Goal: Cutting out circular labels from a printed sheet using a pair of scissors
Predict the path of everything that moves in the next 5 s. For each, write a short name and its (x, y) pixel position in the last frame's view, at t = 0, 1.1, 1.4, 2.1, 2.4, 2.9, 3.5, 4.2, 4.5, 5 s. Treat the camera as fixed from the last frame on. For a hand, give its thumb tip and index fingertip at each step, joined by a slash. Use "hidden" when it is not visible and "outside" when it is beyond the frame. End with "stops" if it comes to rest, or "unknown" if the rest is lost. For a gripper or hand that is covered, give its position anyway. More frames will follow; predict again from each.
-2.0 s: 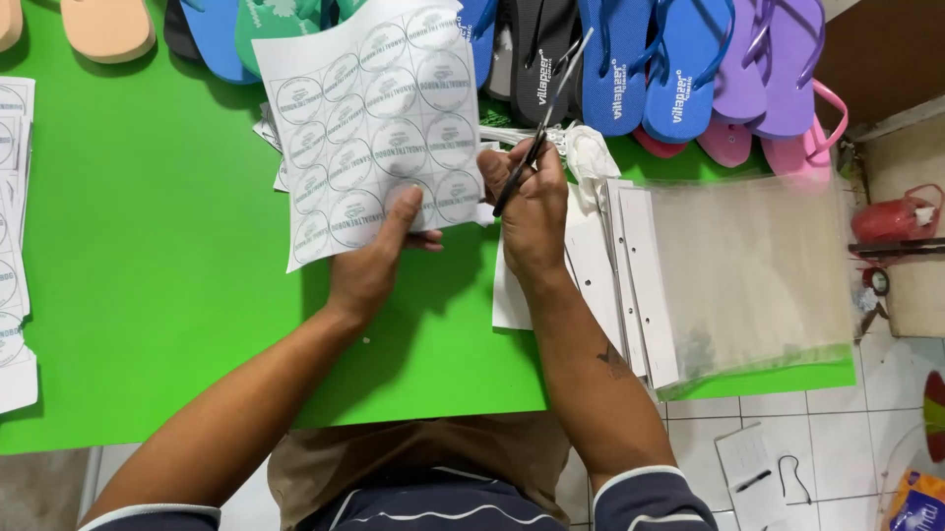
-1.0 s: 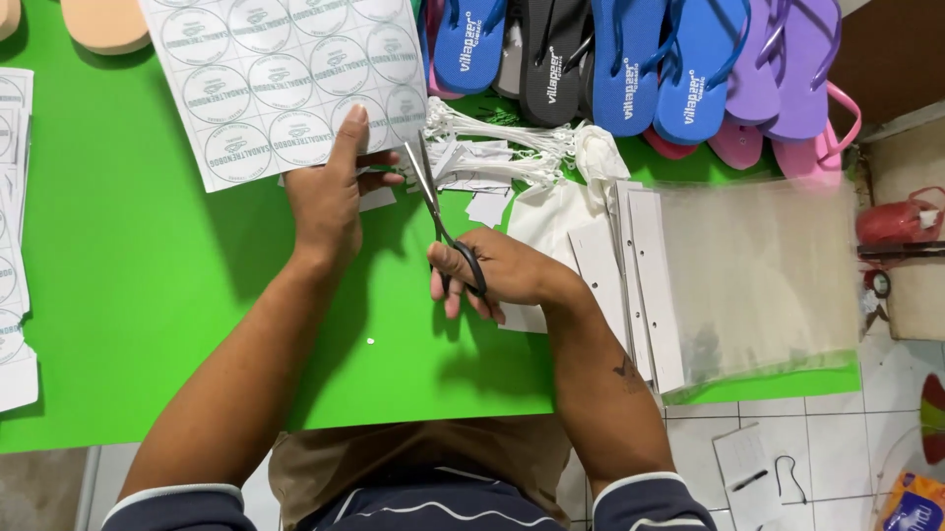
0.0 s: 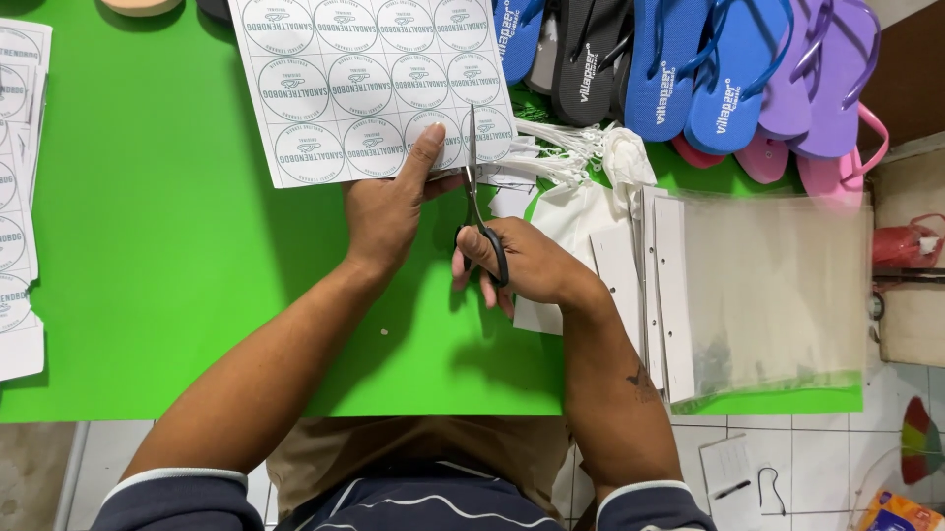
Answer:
black-handled scissors: (474, 207) (472, 202) (469, 200) (466, 199) (467, 199) (466, 198) (463, 199) (466, 198) (466, 189) (466, 187)
left hand: (445, 131)/(435, 139) (445, 133)/(432, 135) (441, 133)/(431, 138) (439, 131)/(427, 134) (436, 122)/(422, 125) (436, 123)/(422, 126) (431, 116)/(419, 124) (439, 117)/(427, 133) (446, 128)/(437, 146) (444, 127)/(435, 145)
right hand: (458, 227)/(463, 279) (450, 224)/(459, 279) stops

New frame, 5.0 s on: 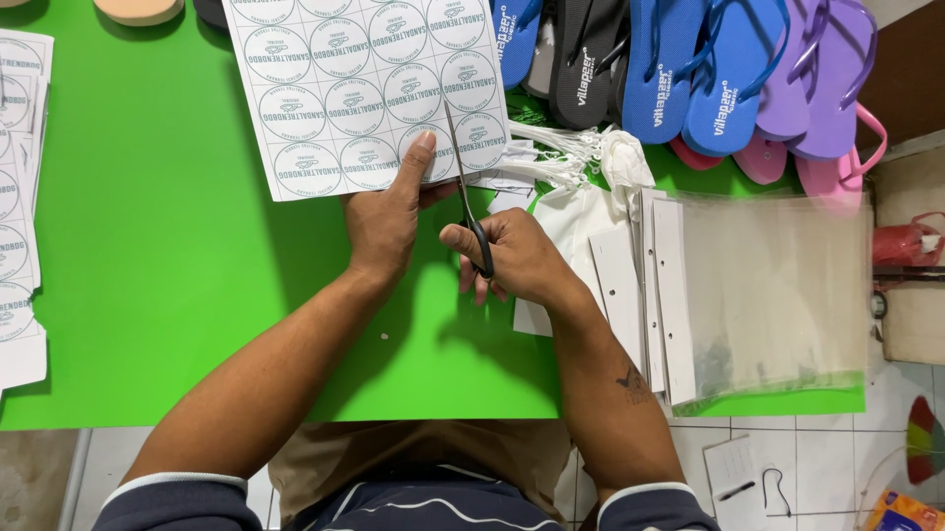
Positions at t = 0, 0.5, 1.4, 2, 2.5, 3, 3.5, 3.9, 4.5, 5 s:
black-handled scissors: (464, 192) (464, 193) (477, 193) (476, 190) (477, 189) (488, 184) (488, 182) (487, 181) (504, 173) (492, 206)
printed sheet of round labels: (371, 74) (368, 67) (392, 78) (391, 78) (392, 78) (413, 83) (412, 82) (411, 83) (437, 66) (405, 90)
left hand: (441, 132)/(433, 150) (438, 128)/(425, 138) (468, 147)/(450, 155) (464, 142)/(455, 159) (461, 145)/(450, 151) (482, 137)/(461, 158) (480, 130)/(460, 162) (482, 126)/(462, 160) (196, 94)/(311, 37) (355, 87)/(319, 64)
right hand: (443, 227)/(467, 279) (443, 229)/(468, 278) (451, 216)/(472, 269) (450, 218)/(472, 271) (453, 219)/(474, 271) (460, 206)/(476, 260) (459, 206)/(479, 261) (460, 208)/(480, 264) (475, 201)/(496, 260) (459, 226)/(500, 264)

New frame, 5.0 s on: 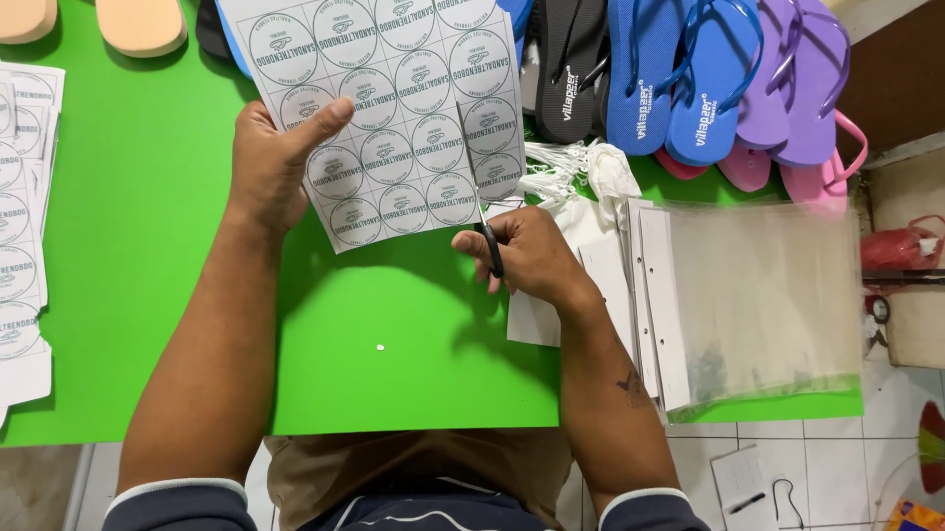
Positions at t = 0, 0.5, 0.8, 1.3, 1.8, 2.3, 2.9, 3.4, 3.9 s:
black-handled scissors: (481, 218) (478, 207) (481, 205) (478, 205) (479, 202) (480, 200) stops
printed sheet of round labels: (396, 111) (403, 114) (406, 120) (399, 118) (402, 121) (401, 118) (400, 121) (407, 126) (407, 127)
left hand: (347, 110)/(313, 88) (380, 130)/(350, 105) (382, 140)/(361, 103) (376, 131)/(354, 96) (377, 138)/(358, 101) (374, 133)/(355, 100) (380, 143)/(358, 101) (389, 155)/(367, 114) (388, 153)/(368, 111)
right hand: (450, 239)/(491, 275) (457, 241)/(473, 278) (459, 239)/(471, 278) (453, 240)/(471, 278) (455, 238)/(474, 279) (454, 237)/(475, 277) (453, 241)/(473, 278) (457, 237)/(480, 270) (456, 236)/(486, 271)

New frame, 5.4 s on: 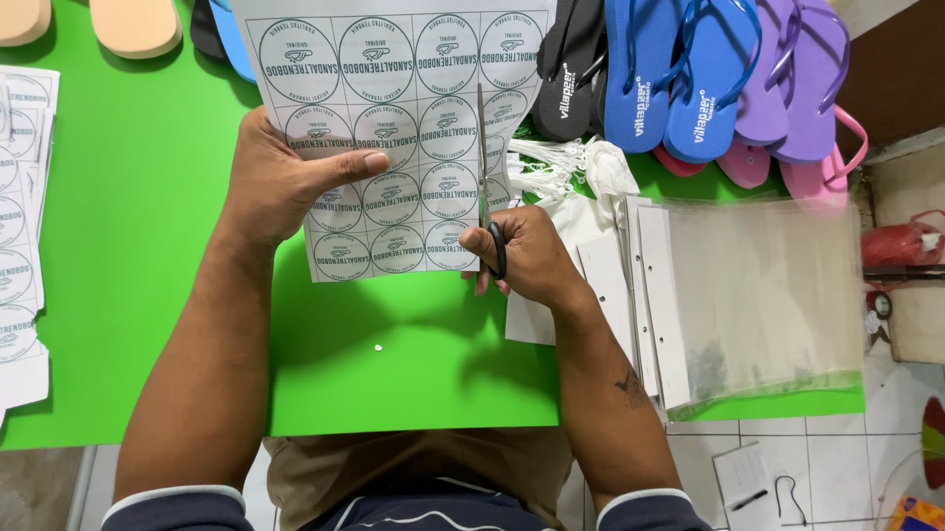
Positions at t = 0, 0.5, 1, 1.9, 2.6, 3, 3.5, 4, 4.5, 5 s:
black-handled scissors: (483, 189) (482, 187) (487, 188) (491, 187) (489, 185) (496, 188) (496, 185) (497, 181) stops
printed sheet of round labels: (411, 133) (410, 132) (415, 138) (420, 137) (419, 137) (426, 145) (428, 145) (428, 144) (433, 150) (434, 150)
left hand: (396, 158)/(369, 138) (397, 161)/(371, 138) (403, 164)/(377, 139) (406, 165)/(380, 143) (405, 163)/(378, 138) (412, 176)/(389, 148) (414, 174)/(390, 147) (415, 174)/(391, 147) (420, 180)/(400, 147) (423, 180)/(403, 149)
right hand: (456, 229)/(481, 269) (457, 229)/(480, 267) (459, 237)/(484, 272) (462, 227)/(486, 267) (464, 229)/(488, 269) (467, 226)/(495, 267) (465, 225)/(493, 266) (466, 224)/(495, 266) (472, 225)/(500, 267) (468, 219)/(502, 264)

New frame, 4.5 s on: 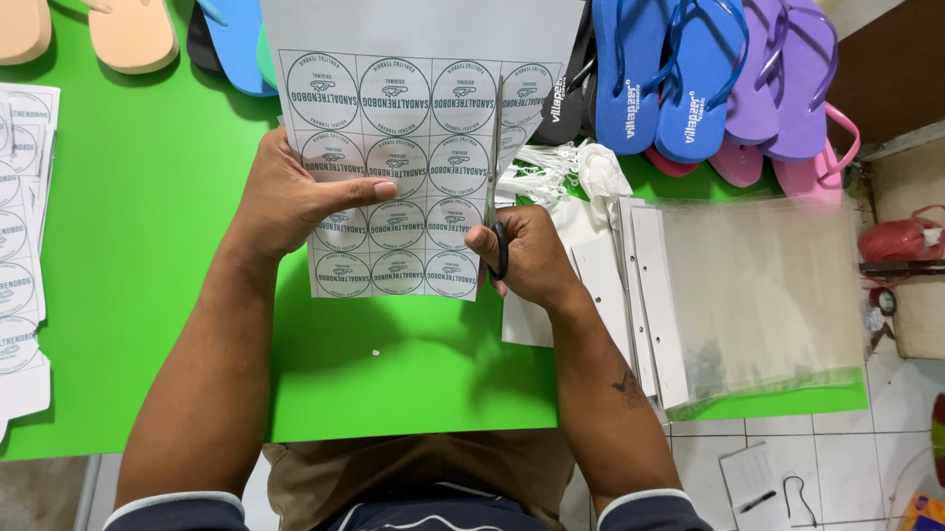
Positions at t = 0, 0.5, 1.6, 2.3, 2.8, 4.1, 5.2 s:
black-handled scissors: (493, 183) (495, 183) (499, 177) (501, 177) (502, 175) (508, 172) (516, 169)
printed sheet of round labels: (424, 156) (425, 156) (428, 160) (428, 160) (430, 164) (434, 169) (437, 177)
left hand: (412, 186)/(391, 154) (415, 186)/(394, 156) (415, 189)/(394, 155) (417, 188)/(397, 157) (413, 198)/(395, 168) (419, 200)/(398, 179) (427, 208)/(406, 190)
right hand: (465, 229)/(495, 270) (461, 223)/(497, 267) (466, 226)/(494, 266) (461, 223)/(491, 266) (464, 222)/(489, 264) (470, 216)/(486, 255) (477, 210)/(495, 254)

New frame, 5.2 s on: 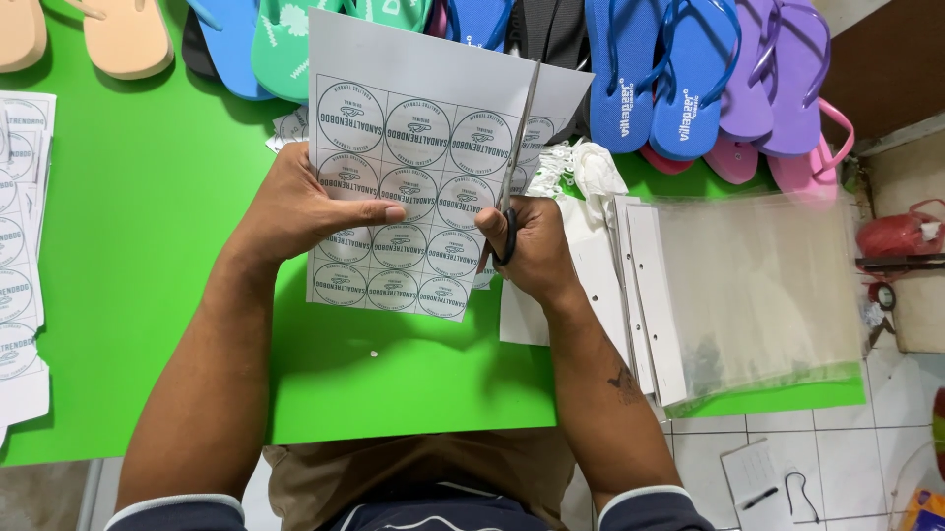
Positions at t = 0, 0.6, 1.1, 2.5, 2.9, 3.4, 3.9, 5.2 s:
black-handled scissors: (509, 168) (551, 163) (550, 163) (571, 170) (534, 164) (531, 157) (595, 157) (605, 183)
printed sheet of round labels: (431, 177) (346, 141) (253, 161) (248, 166) stops
narrow strip of round labels: hidden (479, 252) (479, 252) (479, 252) (479, 252) (475, 251) (474, 221) (440, 173)
left hand: (421, 207)/(400, 190) (333, 155)/(322, 135) (197, 139)/(161, 113) (401, 182)/(406, 193) (456, 267)/(455, 260) (466, 260)/(464, 254) (470, 259)/(468, 258) (468, 203)/(468, 212)
right hand: (471, 209)/(490, 253) (518, 170)/(499, 221) (520, 172)/(489, 223) (516, 176)/(555, 172) (504, 194)/(545, 176) (501, 191)/(543, 168) (518, 166)/(569, 162) (528, 167)/(564, 174)

